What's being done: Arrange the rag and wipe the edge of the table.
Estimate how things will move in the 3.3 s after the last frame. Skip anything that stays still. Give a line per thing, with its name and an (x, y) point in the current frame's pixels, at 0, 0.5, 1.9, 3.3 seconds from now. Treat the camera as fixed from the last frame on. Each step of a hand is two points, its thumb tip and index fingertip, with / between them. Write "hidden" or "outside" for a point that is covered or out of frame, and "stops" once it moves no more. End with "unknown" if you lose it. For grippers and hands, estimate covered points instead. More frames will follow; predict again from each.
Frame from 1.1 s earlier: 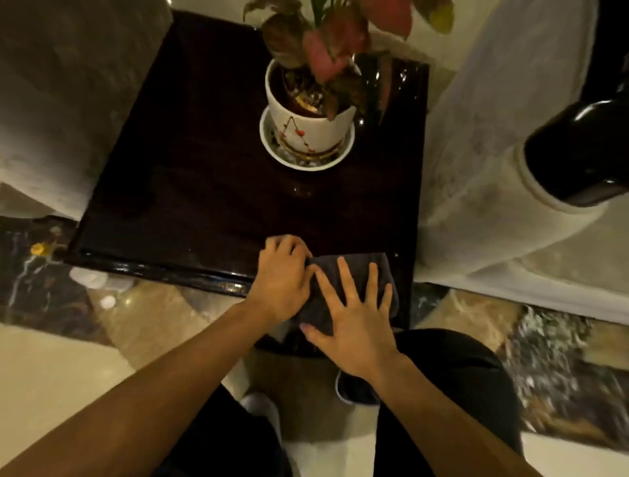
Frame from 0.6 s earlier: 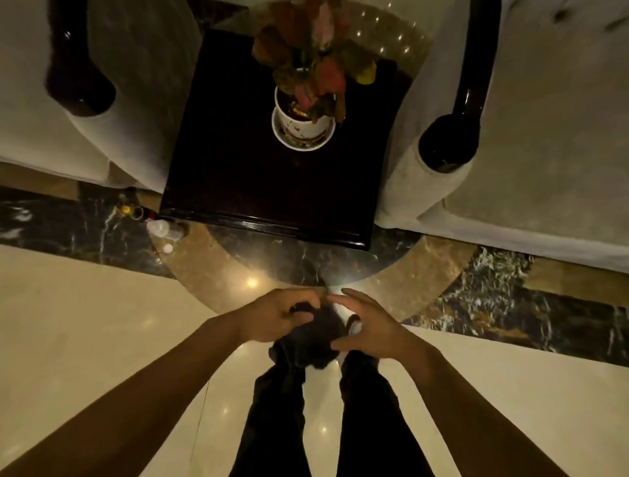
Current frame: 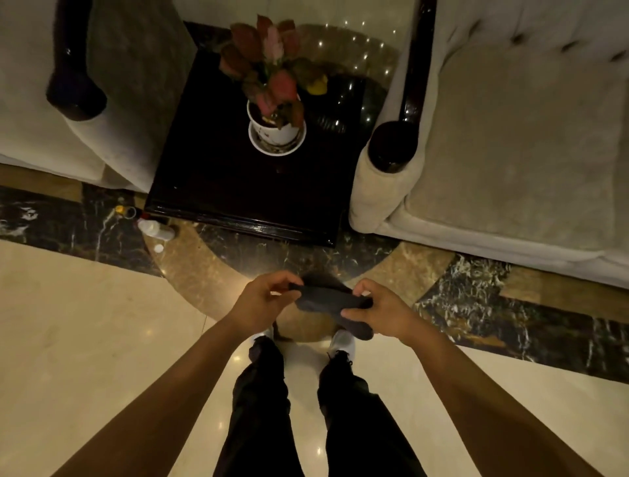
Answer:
dark gray rag: (332, 304) (310, 277) (318, 213) (313, 218)
left hand: (297, 293)/(303, 286) (272, 253)/(277, 250) (291, 223)/(282, 193) (294, 231)/(296, 199)
right hand: (342, 312)/(354, 302) (319, 266)/(316, 284) (325, 221)/(327, 206) (314, 242)/(322, 205)

